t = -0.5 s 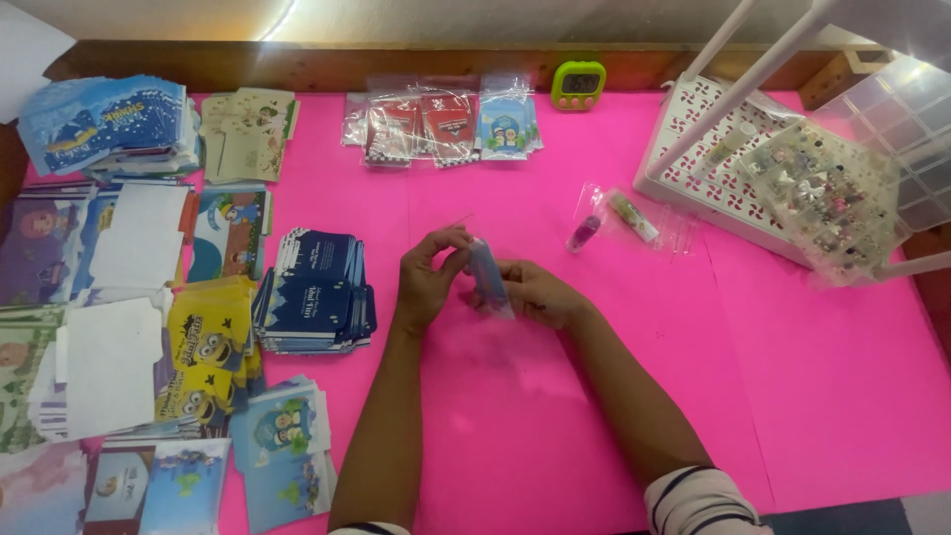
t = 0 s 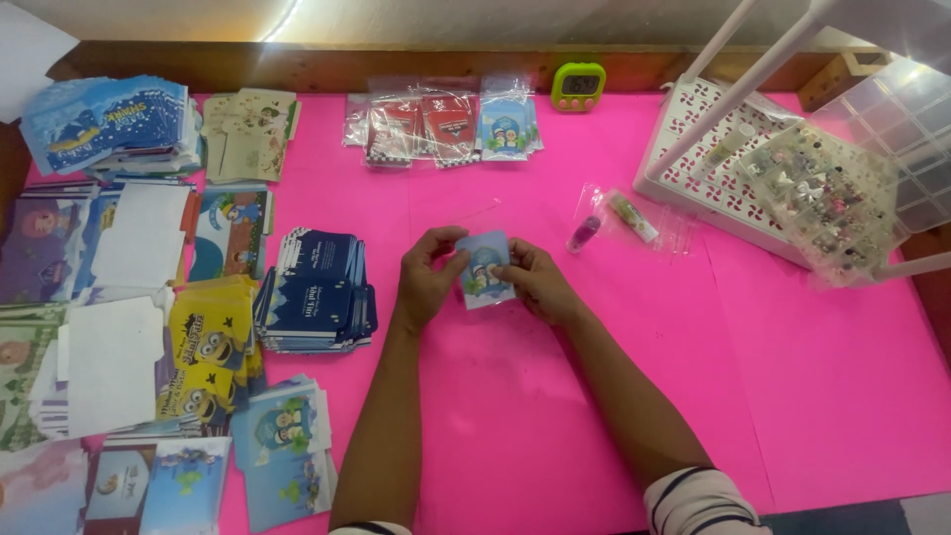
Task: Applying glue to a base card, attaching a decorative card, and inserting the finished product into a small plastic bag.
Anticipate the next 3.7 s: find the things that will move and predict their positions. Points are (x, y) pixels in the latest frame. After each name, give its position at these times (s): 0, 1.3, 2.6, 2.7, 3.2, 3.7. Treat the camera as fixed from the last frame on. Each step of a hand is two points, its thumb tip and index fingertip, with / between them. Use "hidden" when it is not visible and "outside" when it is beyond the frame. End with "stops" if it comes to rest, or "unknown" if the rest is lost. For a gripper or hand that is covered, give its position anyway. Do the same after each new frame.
light blue cartoon card: (484, 269) (488, 276) (494, 282) (495, 282) (483, 254) (478, 232)
small clear plastic bag: (481, 257) (484, 267) (490, 270) (490, 270) (477, 239) (472, 219)
left hand: (467, 253)/(464, 232) (467, 255)/(473, 244) (473, 253)/(474, 247) (474, 255)/(474, 248) (449, 241)/(418, 204) (465, 251)/(425, 201)
right hand: (487, 271)/(486, 255) (492, 271)/(482, 255) (491, 262)/(487, 259) (491, 262)/(488, 260) (491, 258)/(489, 248) (503, 255)/(519, 233)

